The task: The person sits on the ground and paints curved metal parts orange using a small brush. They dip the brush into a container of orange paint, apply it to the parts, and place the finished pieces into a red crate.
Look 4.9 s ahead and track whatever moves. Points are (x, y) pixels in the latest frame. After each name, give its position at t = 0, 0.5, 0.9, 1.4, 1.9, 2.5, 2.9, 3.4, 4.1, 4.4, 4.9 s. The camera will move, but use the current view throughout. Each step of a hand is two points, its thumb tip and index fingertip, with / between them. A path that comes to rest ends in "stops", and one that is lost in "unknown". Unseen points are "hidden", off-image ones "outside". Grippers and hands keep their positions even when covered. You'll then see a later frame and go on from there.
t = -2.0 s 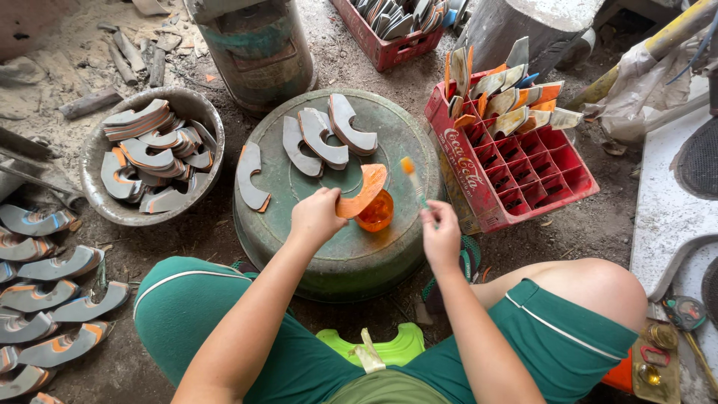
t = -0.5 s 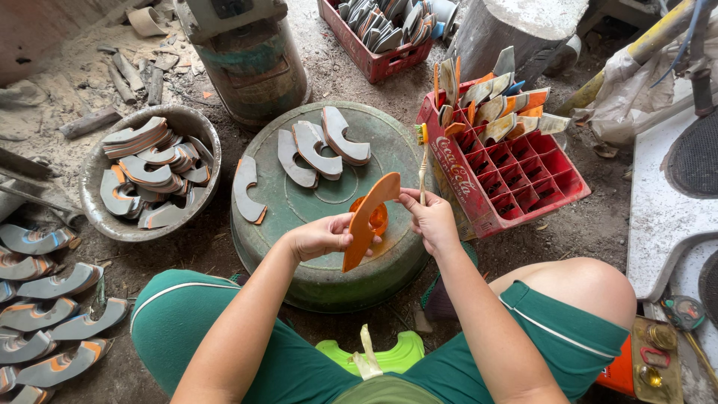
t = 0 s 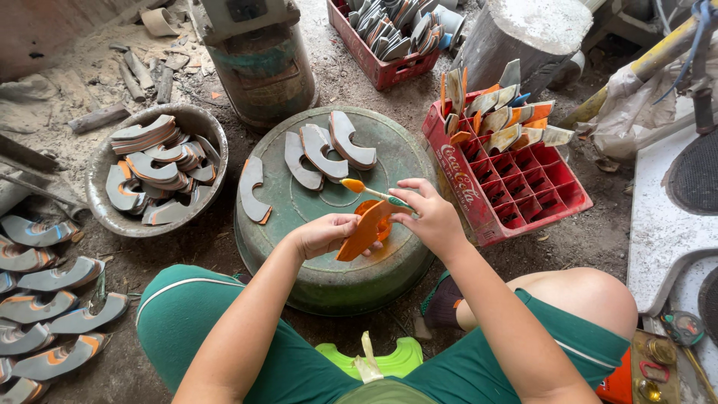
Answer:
orange curved piece: (366, 230) (367, 208) (364, 211) (320, 189) (342, 197) (346, 197) (345, 189) stops
green and white toothbrush: (378, 194) (378, 191) (365, 196) (390, 208) (400, 222) (396, 221) (392, 231) (400, 225) (401, 222) (393, 229) (393, 227)
left hand: (353, 222)/(377, 228) (365, 212)/(350, 188) (364, 229)/(355, 191) (319, 221)/(294, 209) (336, 230)/(313, 215) (342, 229)/(318, 216) (345, 222)/(319, 209) stops
right hand: (393, 217)/(392, 190) (395, 206)/(397, 185) (382, 213)/(385, 191) (403, 217)/(414, 213) (405, 223)/(414, 223) (412, 233)/(417, 234) (403, 250)/(410, 250) (413, 245)/(421, 239) (412, 245)/(414, 242) (404, 251)/(404, 247) (405, 251)/(405, 243)

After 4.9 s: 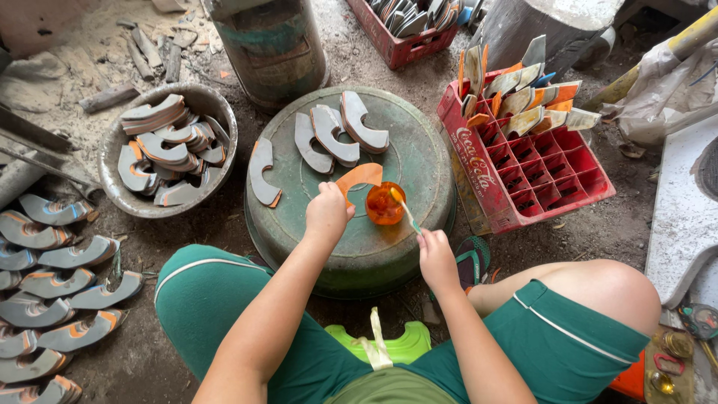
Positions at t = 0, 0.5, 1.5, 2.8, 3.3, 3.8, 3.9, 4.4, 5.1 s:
orange curved piece: (358, 175) (365, 173) (367, 175) (375, 178) (367, 176) (369, 177) stops
green and white toothbrush: (408, 214) (407, 215) (402, 206) (397, 201) (396, 208) (398, 206) (400, 208) (419, 205) (382, 201)
left hand: (355, 209)/(330, 195) (363, 208)/(338, 195) (364, 210)/(339, 195) (364, 211)/(345, 186) (359, 210)/(338, 190) (360, 210)/(340, 192) (361, 210)/(340, 192) (358, 211)/(343, 189) (361, 211)/(345, 188)
right hand: (419, 238)/(420, 231) (417, 238)/(412, 229) (416, 226)/(419, 214) (401, 222)/(404, 216) (409, 228)/(411, 222) (404, 229)/(406, 223) (404, 229)/(406, 223) (423, 222)/(425, 217) (398, 217)/(400, 212)

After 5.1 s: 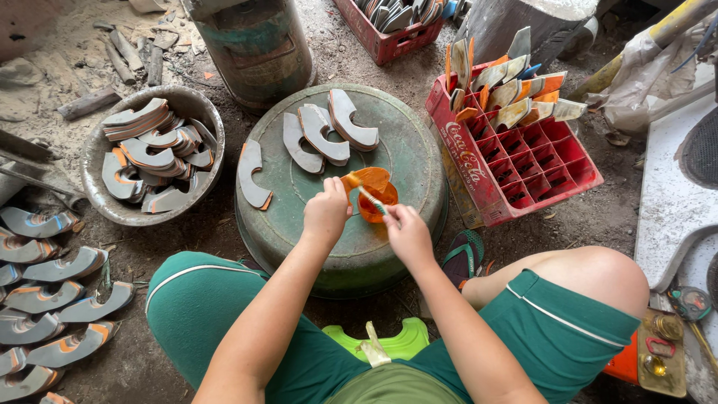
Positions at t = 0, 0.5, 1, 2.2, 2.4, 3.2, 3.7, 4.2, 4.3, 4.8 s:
orange curved piece: (361, 176) (359, 174) (355, 170) (356, 176) (355, 173) (339, 161) (357, 155) (459, 119) (477, 108) (492, 99)
green and white toothbrush: (371, 199) (394, 194) (391, 204) (378, 197) (397, 194) (374, 204) (392, 202) stops
left hand: (351, 210)/(334, 186) (352, 209)/(332, 189) (349, 205)/(327, 184) (346, 209)/(329, 184) (345, 206)/(326, 180) (340, 196)/(311, 172) (348, 162)/(365, 169) (470, 136)/(469, 119) (486, 126)/(485, 108) (504, 108)/(502, 94)
right hand: (388, 214)/(390, 209) (403, 214)/(405, 208) (401, 224)/(403, 217) (396, 214)/(398, 205) (405, 212)/(408, 205) (384, 206)/(392, 183) (444, 194)/(452, 177) (539, 138)/(539, 131) (543, 132)/(543, 128) (543, 127)/(535, 130)

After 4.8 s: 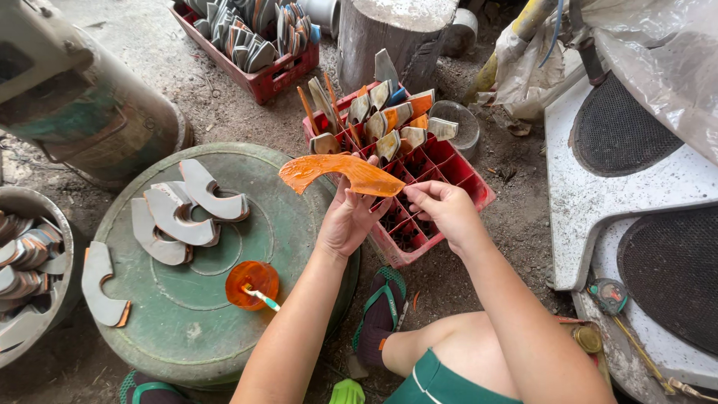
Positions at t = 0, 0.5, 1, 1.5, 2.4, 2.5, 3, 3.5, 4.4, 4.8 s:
orange curved piece: (342, 167) (349, 159) (348, 164) (359, 171) (391, 174) (396, 167) (376, 142) (365, 137) (366, 153) (364, 155)
left hand: (348, 188)/(355, 157) (355, 186)/(365, 147) (357, 192)/(369, 151) (370, 186)/(380, 168) (361, 200)/(384, 201) (363, 229)/(380, 221) (160, 326)/(173, 301) (150, 322)/(165, 297) (149, 327)/(164, 301) (149, 328)/(164, 302)
right hand: (411, 191)/(407, 192) (421, 185)/(415, 186) (426, 186)/(420, 189) (434, 181)/(428, 185) (442, 165)/(446, 168) (443, 160)/(448, 162) (418, 130)/(426, 133) (401, 124)/(409, 128) (393, 141)/(395, 148) (392, 142)/(392, 150)

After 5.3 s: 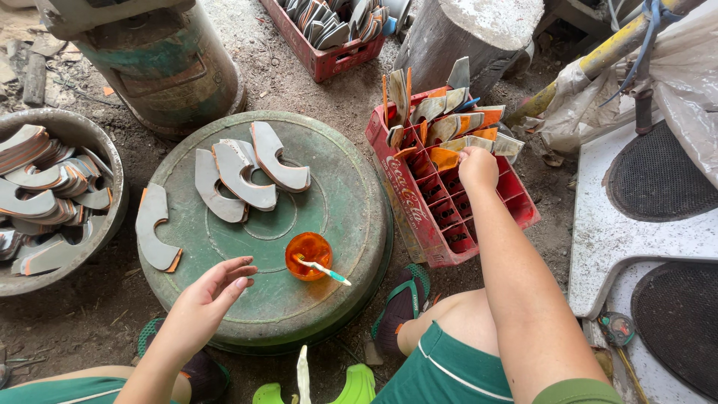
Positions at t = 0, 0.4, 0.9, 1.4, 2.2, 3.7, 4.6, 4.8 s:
green and white toothbrush: (323, 269) (323, 269) (323, 269) (323, 269) (302, 270) (304, 275) (314, 287) (314, 287)
stack of gray curved pieces: (210, 191) (210, 191) (210, 191) (210, 191) (213, 184) (215, 200) (202, 222) (202, 222)
gray curved piece: hidden hidden hidden hidden hidden (211, 197) (230, 278) (225, 288)
left hand: (243, 281)/(250, 261) (245, 284)/(251, 262) (246, 285)/(253, 262) (180, 240)/(174, 224) (225, 195)/(201, 202) (219, 212)/(205, 217) (224, 280)/(231, 274) (231, 296)/(228, 289)
right hand: (463, 153)/(462, 156) (461, 157)/(464, 149) (470, 164)/(472, 158) (359, 205)/(370, 206) (283, 272)/(290, 268) (297, 270)/(302, 266) (240, 297)/(240, 279) (244, 311)/(241, 297)

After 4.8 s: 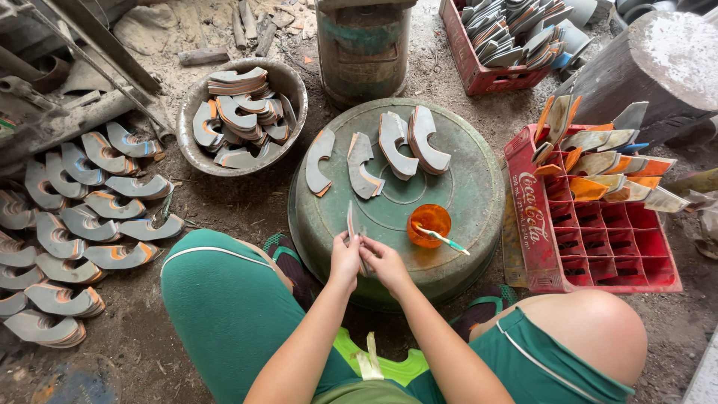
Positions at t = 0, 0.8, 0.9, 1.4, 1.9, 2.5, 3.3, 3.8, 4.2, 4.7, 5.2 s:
stack of gray curved pieces: (359, 166) (358, 147) (357, 146) (361, 155) stops
gray curved piece: (351, 228) (351, 222) (351, 217) (369, 230) (363, 224) (353, 226) (337, 208) (334, 202) (360, 219) (378, 186) (398, 213)
gray curved piece: (356, 231) (355, 224) (355, 219) (373, 231) (371, 229) (375, 232) (372, 212) (366, 225) (363, 222) (387, 185) (400, 214)
pale orange curved piece: hidden hidden hidden (370, 228) (370, 228) (371, 229) (360, 244) (371, 264) stops
left hand: (354, 235)/(351, 231) (359, 232)/(353, 226) (360, 230)/(354, 223) (372, 241)/(371, 229) (364, 238)/(362, 227) (355, 237)/(349, 225) (341, 238)/(335, 222) (340, 228)/(338, 215) (356, 236)/(347, 219) (370, 197)/(387, 198) (381, 215)/(399, 224)
right hand: (361, 251)/(359, 241) (362, 184)/(365, 163) (363, 186)/(370, 167) (375, 241)/(371, 235) (370, 245)/(369, 235) (371, 242)/(371, 239) (369, 246)/(378, 231) (372, 248)/(378, 233) (376, 240)/(375, 224) (391, 216)/(390, 213) (433, 194)/(427, 186)

